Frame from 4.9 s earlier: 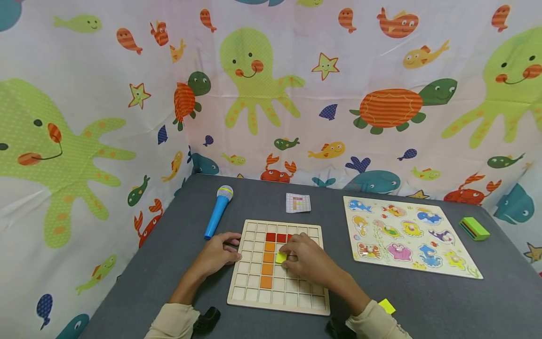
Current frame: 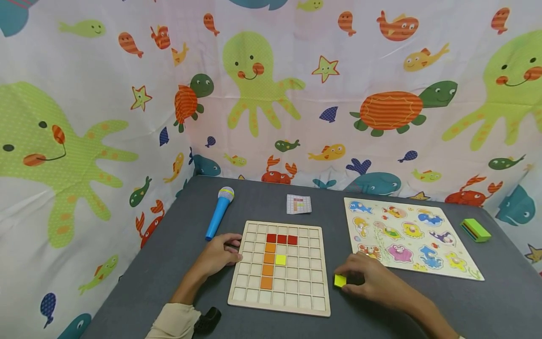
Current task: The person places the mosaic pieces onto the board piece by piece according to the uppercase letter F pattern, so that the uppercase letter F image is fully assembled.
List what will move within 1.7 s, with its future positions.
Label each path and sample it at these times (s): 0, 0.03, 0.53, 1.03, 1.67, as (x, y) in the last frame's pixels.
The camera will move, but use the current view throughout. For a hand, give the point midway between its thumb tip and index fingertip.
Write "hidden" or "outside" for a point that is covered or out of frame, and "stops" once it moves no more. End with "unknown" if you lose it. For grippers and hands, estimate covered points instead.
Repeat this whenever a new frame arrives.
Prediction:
yellow square mosaic tile: (340, 281) (338, 280) (313, 269) (300, 262) hidden
right hand: (336, 279) (334, 279) (311, 269) (299, 261) unknown

